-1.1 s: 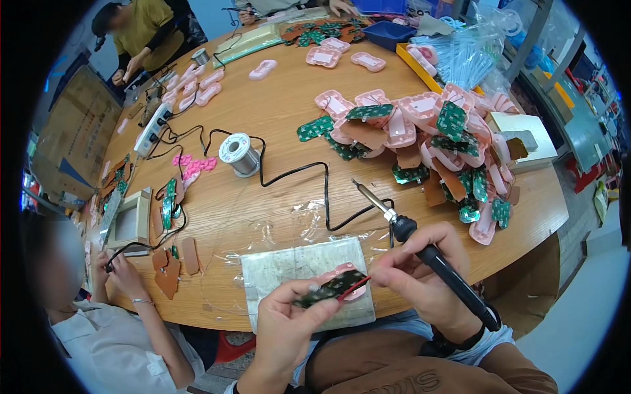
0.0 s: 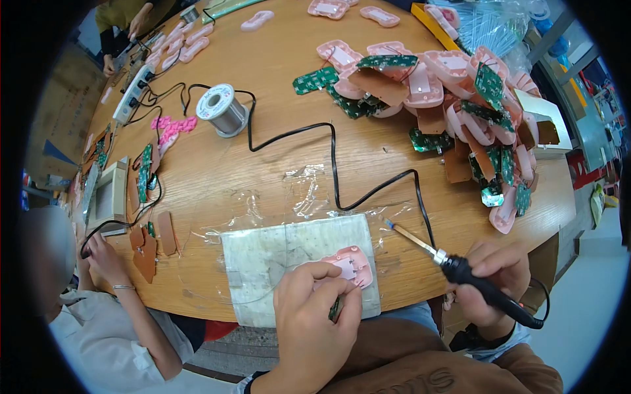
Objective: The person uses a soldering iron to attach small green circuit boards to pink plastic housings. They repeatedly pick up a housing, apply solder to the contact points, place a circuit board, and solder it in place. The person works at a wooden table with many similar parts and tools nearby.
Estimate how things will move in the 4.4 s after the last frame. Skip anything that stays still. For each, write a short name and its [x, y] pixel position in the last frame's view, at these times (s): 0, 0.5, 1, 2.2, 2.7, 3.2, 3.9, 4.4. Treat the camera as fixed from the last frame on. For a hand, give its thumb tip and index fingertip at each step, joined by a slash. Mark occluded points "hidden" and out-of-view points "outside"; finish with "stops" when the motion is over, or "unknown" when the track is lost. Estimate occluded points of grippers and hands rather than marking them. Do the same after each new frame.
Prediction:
black soldering iron: [463, 273] [448, 283] [430, 301] [434, 294] [423, 293] [431, 287] [433, 287] [445, 291]
green circuit board: [335, 308] [315, 265] [336, 270] stops
thin solder wire: [286, 251] [286, 250] [255, 296] [253, 298] [251, 298] [247, 298] stops
left hand: [349, 292]/[344, 287] [331, 286]/[331, 281] [346, 285]/[343, 278] [345, 277]/[344, 277] [344, 278]/[342, 278] [343, 278]/[342, 277] [341, 277]/[341, 279] [345, 285]/[339, 273]
right hand: [450, 293]/[478, 267] [438, 303]/[461, 279] [424, 318]/[438, 304] [427, 310]/[443, 296] [419, 308]/[430, 296] [428, 304]/[441, 290] [426, 304]/[444, 285] [437, 306]/[457, 289]

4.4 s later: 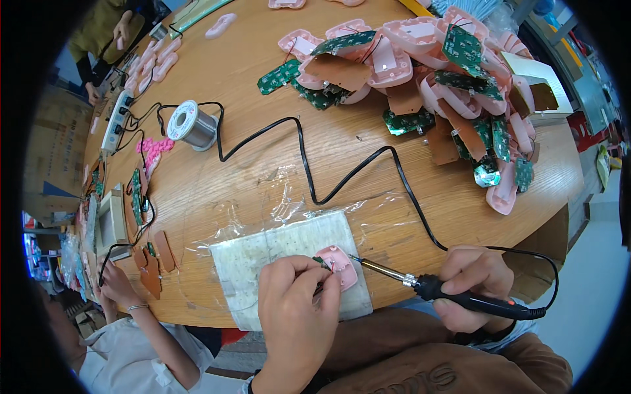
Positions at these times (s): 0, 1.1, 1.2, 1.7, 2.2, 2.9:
black soldering iron: [436, 289] [506, 247] [504, 241] [494, 225] [548, 167] [548, 177]
green circuit board: [320, 268] [386, 26] [381, 34] [372, 39] stops
pink plastic housing: [337, 268] [394, 74] [388, 76] [394, 66] stops
pink plastic housing: hidden outside outside outside outside [259, 37]
pink plastic housing: hidden outside outside outside outside [231, 67]
pink plastic housing: hidden outside outside outside [276, 4] [196, 76]
left hand: [333, 286]/[324, 275] [407, 35]/[364, 15] [381, 30]/[352, 10] [202, 54]/[193, 54] [332, 6]/outside [257, 59]/[254, 67]
right hand: [428, 304]/[447, 287] [509, 261]/[522, 238] [511, 254]/[521, 234] [506, 238]/[517, 214] [562, 179]/[557, 167] [562, 190]/[557, 174]

